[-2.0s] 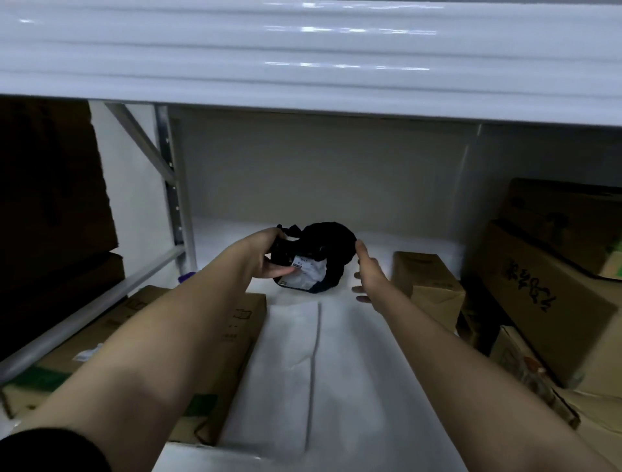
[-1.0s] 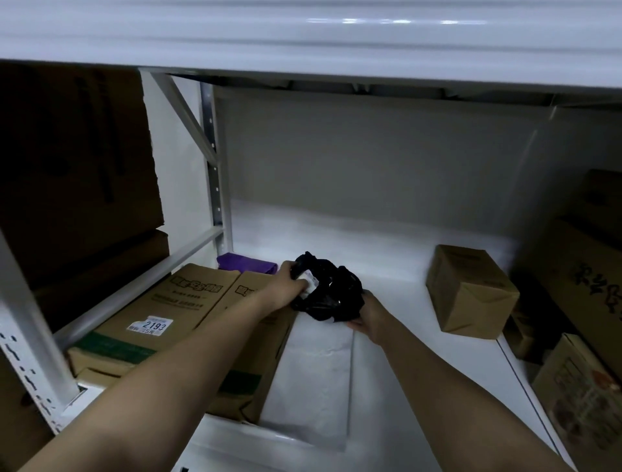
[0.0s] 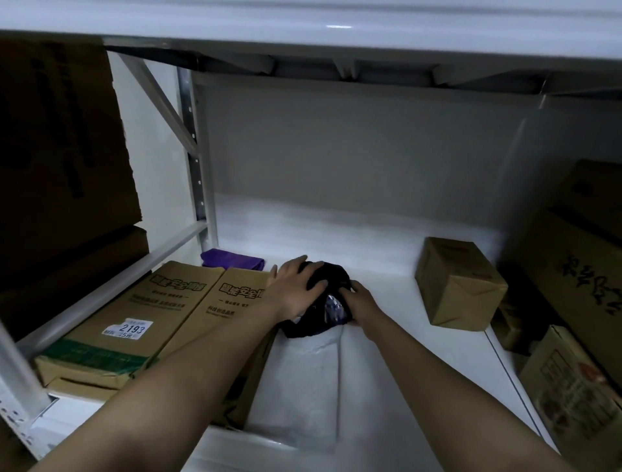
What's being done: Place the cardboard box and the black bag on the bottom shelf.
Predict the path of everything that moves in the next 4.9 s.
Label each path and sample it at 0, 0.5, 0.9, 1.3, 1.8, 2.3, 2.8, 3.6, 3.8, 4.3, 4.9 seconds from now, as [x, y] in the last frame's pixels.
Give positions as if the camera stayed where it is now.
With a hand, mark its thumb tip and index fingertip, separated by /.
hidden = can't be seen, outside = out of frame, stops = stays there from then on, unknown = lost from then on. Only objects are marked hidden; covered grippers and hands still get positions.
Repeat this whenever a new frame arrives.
black plastic bag parcel: [317, 302] [316, 310] [315, 307] [313, 308] [310, 312] [315, 317] [324, 314] stops
small taped cardboard box: [461, 283] [461, 283] [461, 283] [461, 283] [461, 283] [461, 283] [459, 284] [461, 282] [465, 268] [438, 257] [412, 285]
left hand: [324, 278]/[321, 257] [324, 306]/[341, 287] [344, 290]/[324, 291] [333, 297]/[341, 272] [323, 306]/[320, 292] [349, 290]/[337, 269] [425, 280]/[416, 260] [478, 253]/[470, 269] [470, 231]/[465, 240] [435, 196]/[456, 223] [386, 219]/[397, 254]
right hand: [337, 288]/[335, 282] [353, 306]/[346, 300] [344, 317]/[341, 320] [342, 313]/[344, 319] [338, 317]/[344, 319] [378, 289]/[374, 295] [473, 259]/[476, 250] [479, 262]/[483, 271] [492, 233]/[492, 248] [494, 215]/[468, 226] [448, 232]/[429, 225]

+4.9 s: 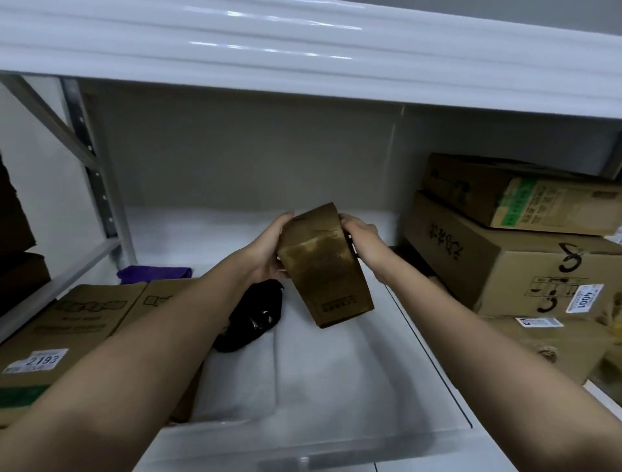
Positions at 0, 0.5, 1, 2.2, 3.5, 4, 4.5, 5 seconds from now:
small taped cardboard box: [325, 265] [300, 257] [259, 291] [217, 353] [222, 356] [215, 354] [220, 356] [208, 343]
left hand: [294, 212]/[307, 240] [312, 232]/[257, 225] [246, 273]/[166, 261] [251, 356]/[156, 339] [277, 320]/[255, 297] [257, 324]/[239, 287] [268, 289]/[239, 271] [356, 244]/[342, 249]
right hand: [343, 216]/[330, 213] [325, 262]/[314, 230] [321, 286]/[307, 267] [274, 376]/[274, 363] [276, 352]/[280, 343] [260, 325]/[256, 301] [293, 297]/[279, 290] [369, 251]/[354, 250]

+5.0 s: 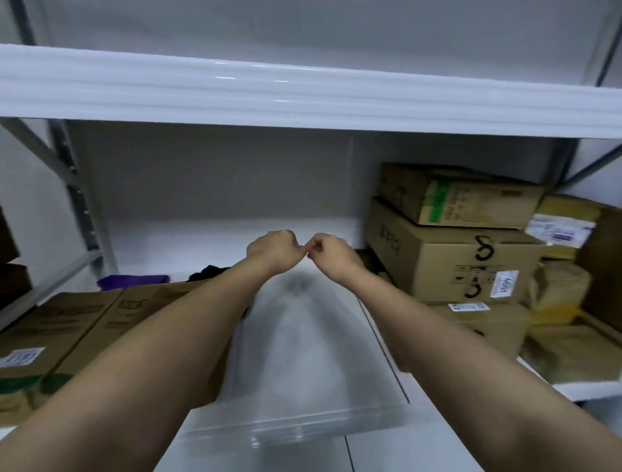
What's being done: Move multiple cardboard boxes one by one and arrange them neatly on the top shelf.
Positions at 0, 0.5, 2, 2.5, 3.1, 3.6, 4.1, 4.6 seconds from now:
cardboard box with green stripe and cat logo: [457, 197] [457, 197] [473, 185] [487, 201] [519, 289] [602, 342] outside outside
left hand: [301, 242]/[292, 248] [394, 216]/[389, 222] [435, 171]/[413, 184] [452, 205]/[431, 218] [429, 254]/[433, 268] [507, 358]/[468, 324] outside/[574, 260] unknown
right hand: [314, 248]/[304, 248] [410, 216]/[401, 208] [541, 167]/[552, 178] [567, 198]/[570, 205] outside/[602, 265] outside outside outside

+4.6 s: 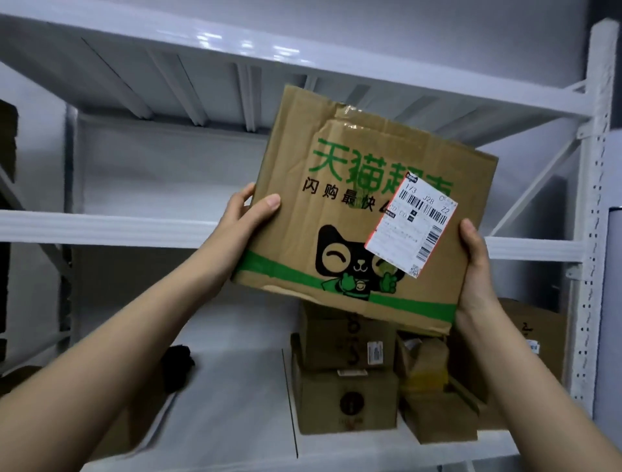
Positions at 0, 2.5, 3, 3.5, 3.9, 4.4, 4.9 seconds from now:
cardboard box with green stripe and cat logo: [364, 211] [88, 160] [76, 161] [81, 163] [76, 167] stops
left hand: [280, 194]/[271, 186] [50, 165]/[19, 132] unknown
right hand: [456, 225]/[428, 225] [56, 182]/[71, 171] [46, 189]/[52, 181] [51, 203]/[51, 201] [79, 184]/[85, 182] [185, 180]/[184, 185] [281, 205]/[272, 200]

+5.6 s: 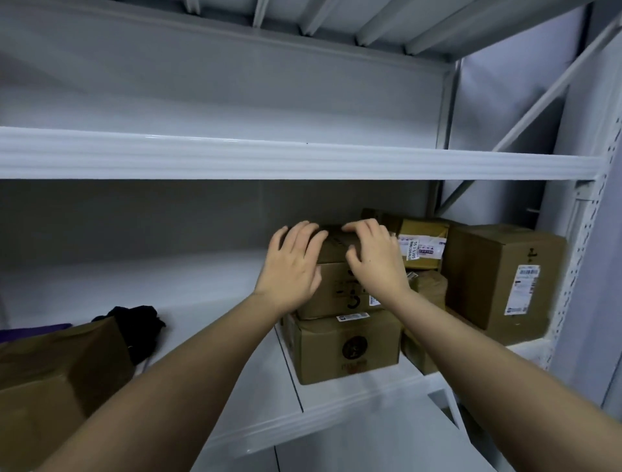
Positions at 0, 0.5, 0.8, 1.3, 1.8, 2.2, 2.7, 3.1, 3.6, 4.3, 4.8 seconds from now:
cardboard box labeled 4001: [338, 277] [339, 269] [335, 272] [338, 271] [312, 265] [295, 264] [268, 278] [256, 288] [252, 312] [329, 353] [417, 254]
left hand: [315, 266]/[318, 236] [327, 252]/[294, 241] [306, 252]/[279, 260] [312, 247]/[330, 267] [273, 262]/[297, 277] [253, 277]/[276, 285] [228, 274]/[239, 291] [212, 291]/[237, 296] [227, 354]/[232, 331] [242, 430]/[291, 389] [384, 312]/[382, 258]
right hand: [352, 242]/[345, 225] [385, 253]/[402, 238] [398, 255]/[401, 261] [403, 255]/[391, 261] [364, 261]/[374, 232] [349, 251]/[355, 232] [333, 225]/[314, 226] [309, 232]/[300, 219] [307, 251]/[302, 224] [404, 407]/[431, 244] unknown

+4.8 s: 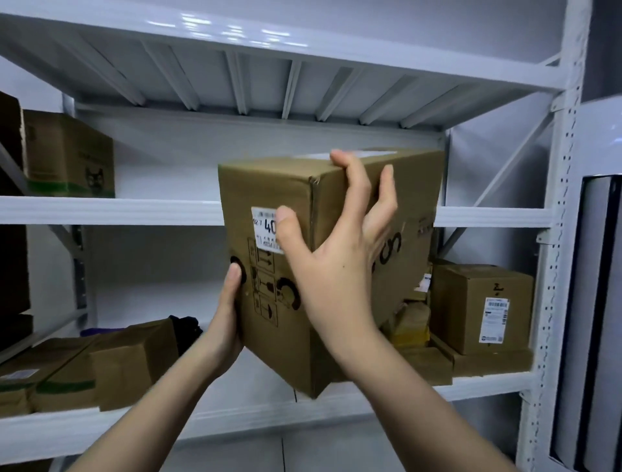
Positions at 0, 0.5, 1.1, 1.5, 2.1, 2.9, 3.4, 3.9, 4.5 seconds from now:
cardboard box labeled 4001: [326, 265] [266, 155] [202, 118] [177, 126] [162, 147] [93, 150] [70, 153] [64, 155] [60, 154]
left hand: [254, 260]/[286, 259] [239, 159]/[274, 167] [181, 92]/[205, 121] [158, 102]/[181, 124] [145, 135]/[126, 145] [99, 168]/[70, 157] [73, 180]/[50, 149] [89, 193]/[65, 164] [89, 183]/[94, 185]
right hand: [282, 214]/[327, 156] [292, 71]/[320, 37] [242, 80]/[254, 88] [204, 88]/[216, 107] [181, 124]/[179, 142] [126, 139]/[134, 154] [102, 157]/[121, 157] [117, 179]/[123, 151] [109, 190]/[106, 162]

